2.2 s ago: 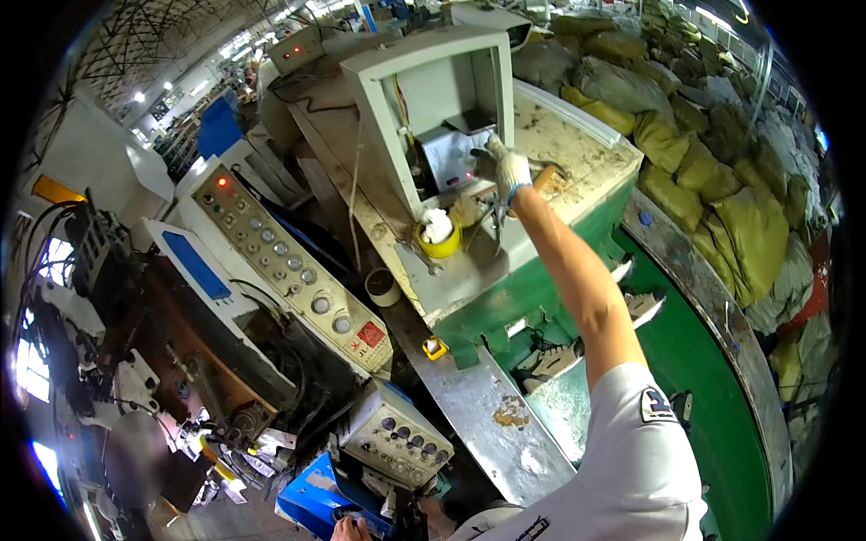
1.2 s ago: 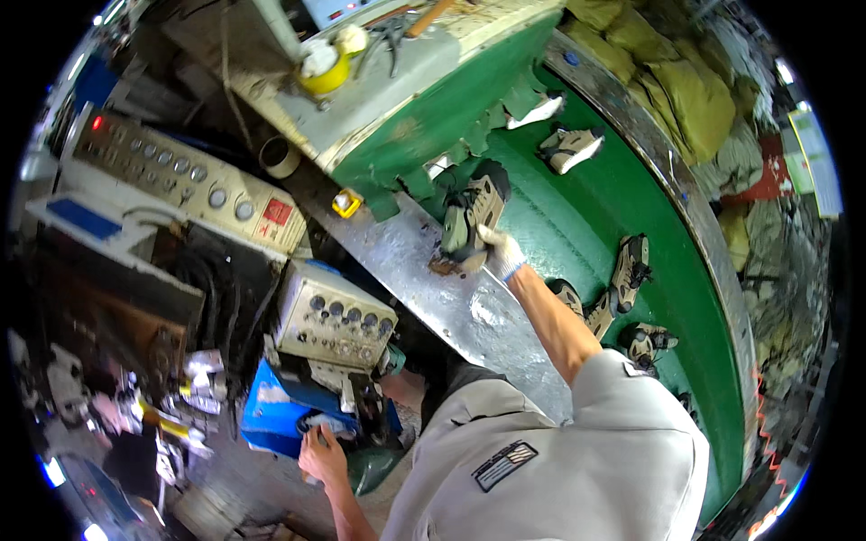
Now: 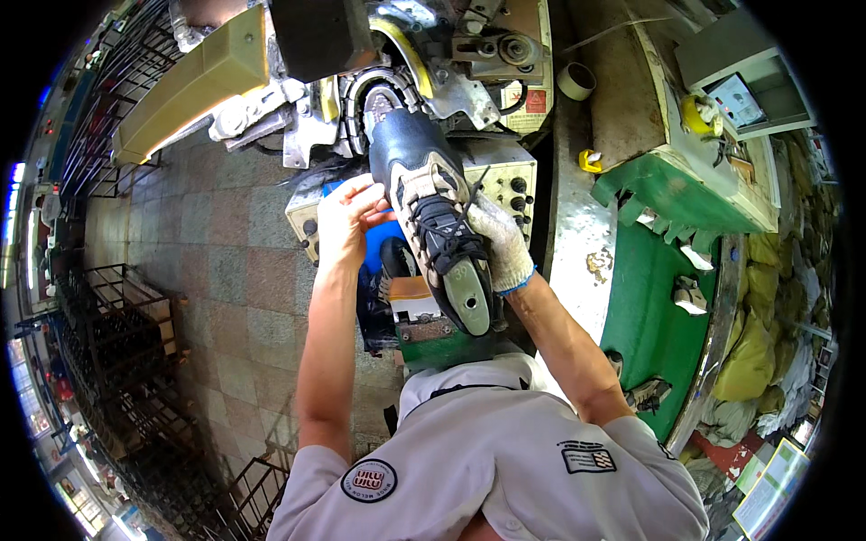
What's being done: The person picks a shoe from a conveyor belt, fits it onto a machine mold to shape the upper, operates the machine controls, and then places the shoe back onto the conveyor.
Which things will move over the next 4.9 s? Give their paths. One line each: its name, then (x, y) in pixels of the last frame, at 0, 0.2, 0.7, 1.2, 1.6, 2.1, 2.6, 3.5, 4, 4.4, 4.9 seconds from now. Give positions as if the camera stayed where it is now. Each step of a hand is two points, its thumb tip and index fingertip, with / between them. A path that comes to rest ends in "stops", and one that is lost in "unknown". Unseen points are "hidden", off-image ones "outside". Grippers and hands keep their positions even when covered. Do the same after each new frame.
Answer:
tan and black shoe on a last: (433, 219) (412, 202) (390, 177) (393, 175) (393, 179) (401, 184) (401, 184) hidden hidden hidden hidden
tan and black shoe on a last: (396, 261) (396, 261) (396, 261) (396, 261) (396, 261) (396, 261) (396, 261) (512, 299) (619, 359) stops
left hand: (377, 187)/(379, 177) (362, 180)/(356, 168) (355, 185)/(370, 181) (359, 186)/(387, 183) (367, 185)/(389, 186) (355, 202)/(371, 196) (415, 273)/(384, 257) (493, 270)/(471, 250) (359, 186)/(337, 176) (321, 252)/(316, 259) (339, 238)/(321, 233)
right hand: (470, 205)/(449, 187) (447, 185)/(431, 169) (415, 168)/(407, 156) (420, 165)/(409, 161) (419, 163)/(405, 165) (459, 171)/(448, 164) (553, 266)/(546, 257) (558, 257)/(522, 250) (640, 329)/(640, 338) (672, 302)/(664, 319) (677, 318)/(671, 304)

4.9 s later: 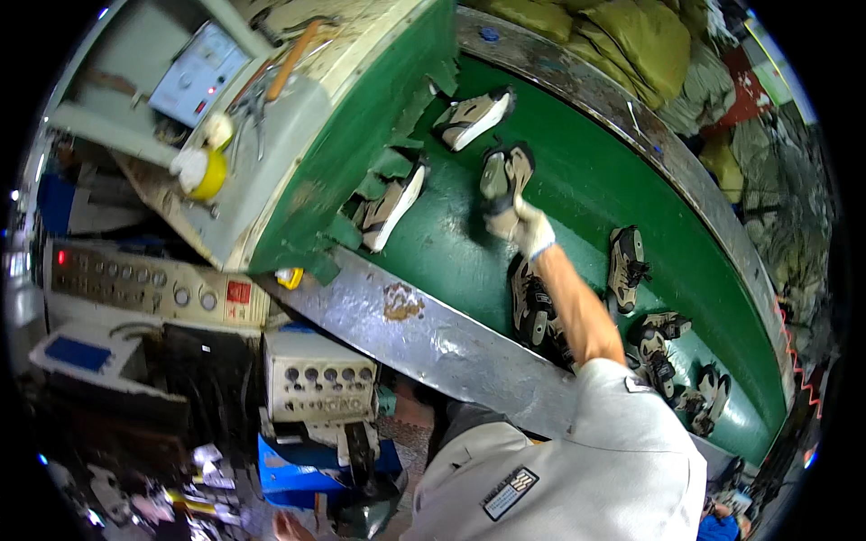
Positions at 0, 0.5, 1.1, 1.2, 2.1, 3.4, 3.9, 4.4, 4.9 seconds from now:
tan and black shoe on a last: hidden hidden hidden hidden hidden hidden (337, 530) (319, 519) (437, 378)
tan and black shoe on a last: (505, 187) (311, 451) (256, 515) (246, 515) (245, 498) stops
left hand: (285, 514)/(282, 515) (265, 465)/(269, 442) (257, 508)/(249, 500) (250, 510)/(240, 503) (252, 492)/(258, 481) (371, 463)/(345, 465) outside/(334, 538) (289, 534)/(286, 511) (263, 522)/(248, 530)
right hand: (518, 199)/(501, 193) (334, 414)/(316, 418) (250, 490)/(244, 476) (240, 491)/(233, 477) (244, 472)/(243, 468) (341, 409)/(340, 402) (293, 487)/(292, 465) (288, 509)/(277, 489) (407, 358)/(403, 334)

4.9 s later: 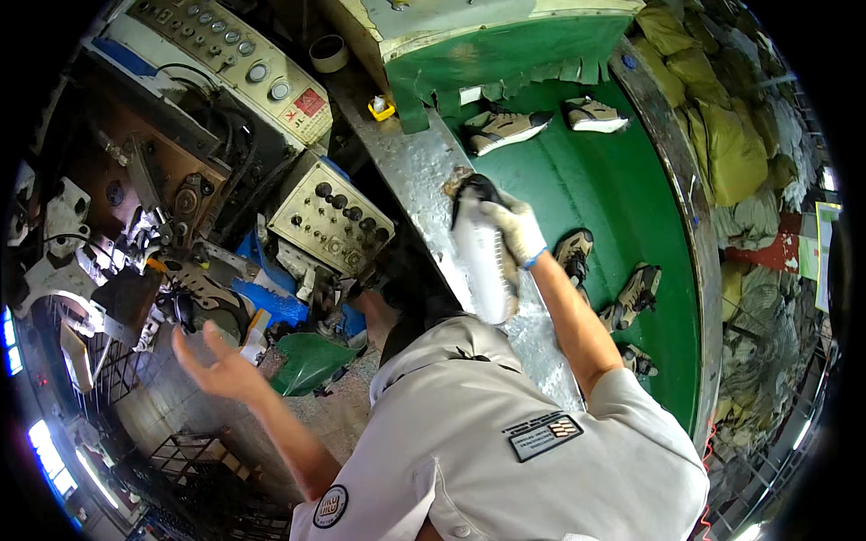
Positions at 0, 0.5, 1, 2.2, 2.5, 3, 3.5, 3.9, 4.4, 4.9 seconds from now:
tan and black shoe on a last: (484, 249) (550, 244) (550, 244) (550, 244) (550, 244) (550, 244) (550, 244) hidden hidden hidden
tan and black shoe on a last: (203, 295) (198, 299) (300, 334) (507, 422) (389, 500) (581, 299) (550, 341) hidden hidden hidden
left hand: (217, 315)/(189, 321) (229, 324)/(227, 309) (305, 336)/(322, 300) (434, 263)/(436, 269) (444, 264)/(442, 261) (278, 298)/(260, 297) (300, 334)/(284, 328) (304, 342)/(279, 332) stops
right hand: (486, 208)/(479, 195) (467, 202)/(472, 188) (327, 241)/(287, 222) (448, 288)/(424, 238) (454, 278)/(425, 235) (583, 224)/(584, 223) (417, 311)/(419, 311) (397, 310)/(399, 313) stops

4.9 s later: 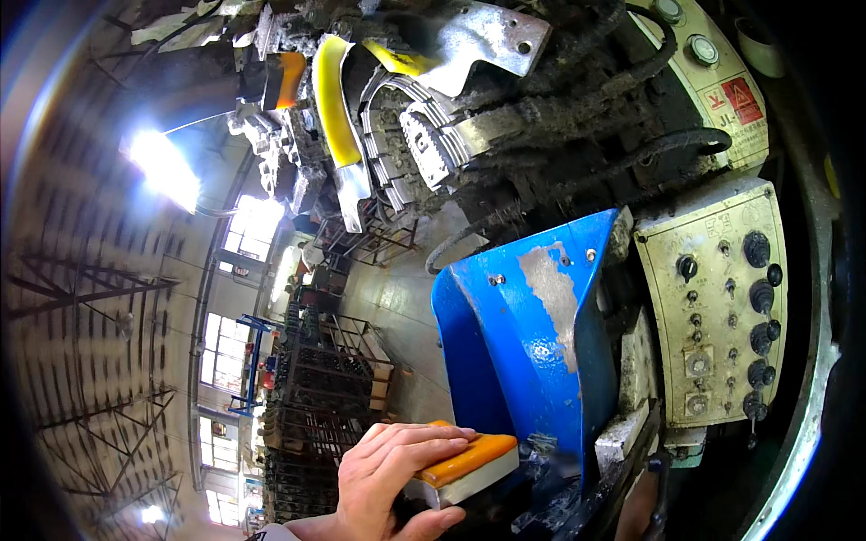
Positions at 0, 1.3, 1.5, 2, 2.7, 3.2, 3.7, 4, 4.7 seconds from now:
left hand: (468, 514)/(461, 447) (463, 516)/(457, 445) (466, 516)/(457, 446) (460, 510)/(460, 438) (452, 513)/(451, 439) (456, 513)/(454, 439) (455, 502)/(454, 437) (451, 506)/(452, 439) (469, 506)/(463, 444)
right hand: (647, 469)/(644, 473) (648, 456)/(646, 460) (648, 456)/(646, 460) (648, 455)/(645, 459) (645, 452)/(643, 455) (645, 453)/(643, 456) (647, 455)/(645, 458) (645, 453)/(643, 455) (653, 458)/(652, 461)

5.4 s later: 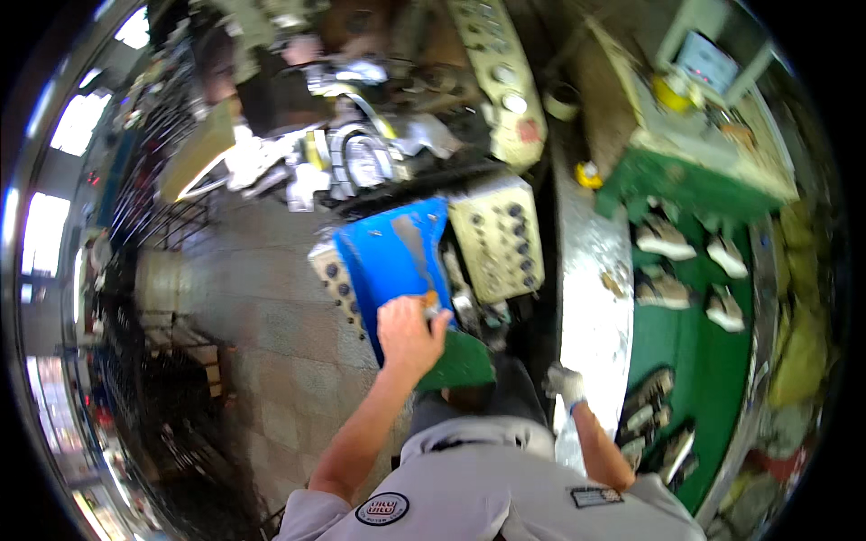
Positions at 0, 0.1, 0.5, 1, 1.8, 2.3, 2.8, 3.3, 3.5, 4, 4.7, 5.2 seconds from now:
tan and black shoe on a last: (662, 289) (662, 289) (662, 289) (648, 288) (404, 258) (360, 210) (361, 212) (360, 211) (359, 215) (359, 227) stops
left hand: (444, 315)/(430, 301) (439, 314)/(426, 302) (411, 316)/(395, 306) (418, 308)/(406, 301) (364, 237)/(366, 236) (329, 209)/(327, 199) (349, 227)/(375, 221) (355, 227)/(375, 220) (360, 233)/(375, 226) (343, 227)/(365, 227) (384, 244)/(359, 234) (378, 248)/(353, 240)
right hand: (551, 374)/(549, 372) (565, 376)/(567, 372) (649, 301)/(649, 316) (653, 301)/(642, 286) (436, 240)/(431, 227) (394, 194)/(393, 180) (398, 201)/(391, 202) (392, 209)/(390, 215) (393, 216)/(391, 211) (405, 210)/(409, 208) (520, 300)/(517, 290) (514, 280)/(509, 268)

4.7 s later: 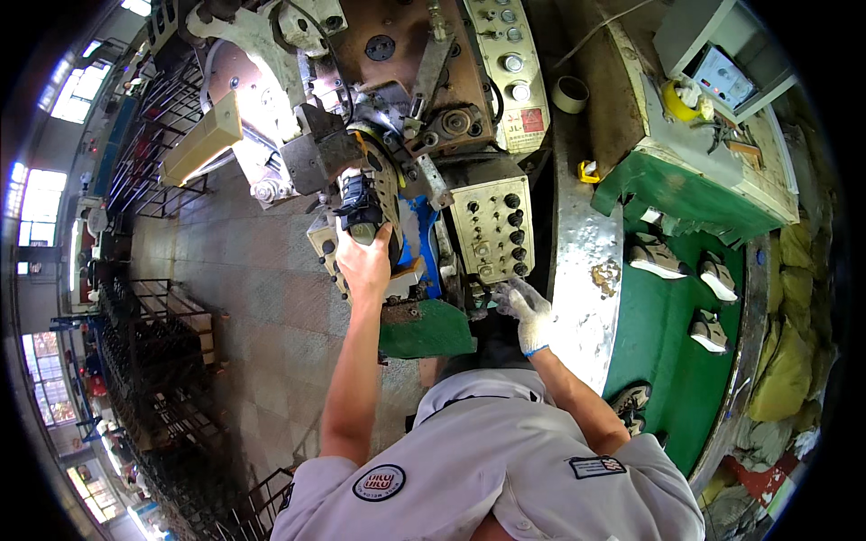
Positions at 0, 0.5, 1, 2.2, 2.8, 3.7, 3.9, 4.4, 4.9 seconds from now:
tan and black shoe on a last: (365, 210) (364, 210) (366, 210) (462, 327) (518, 348) (634, 359) stops
tan and black shoe on a last: (708, 331) (708, 331) (708, 331) (708, 331) (708, 331) (708, 331) (708, 331) (704, 342) (586, 274)
left hand: (387, 227)/(363, 216) (380, 230)/(356, 220) (390, 227)/(360, 210) (421, 219)/(459, 235) (534, 290)/(539, 284) (425, 289)/(413, 278) (428, 289)/(416, 283) (424, 294)/(415, 290) (539, 223)/(537, 215)
right hand: (514, 290)/(511, 279) (510, 271)/(506, 258) (507, 273)/(508, 260) (483, 310)/(496, 246) (531, 335)/(540, 273) (646, 337)/(651, 346) (687, 337)/(679, 352) (697, 343)/(694, 337) (579, 289)/(574, 279)

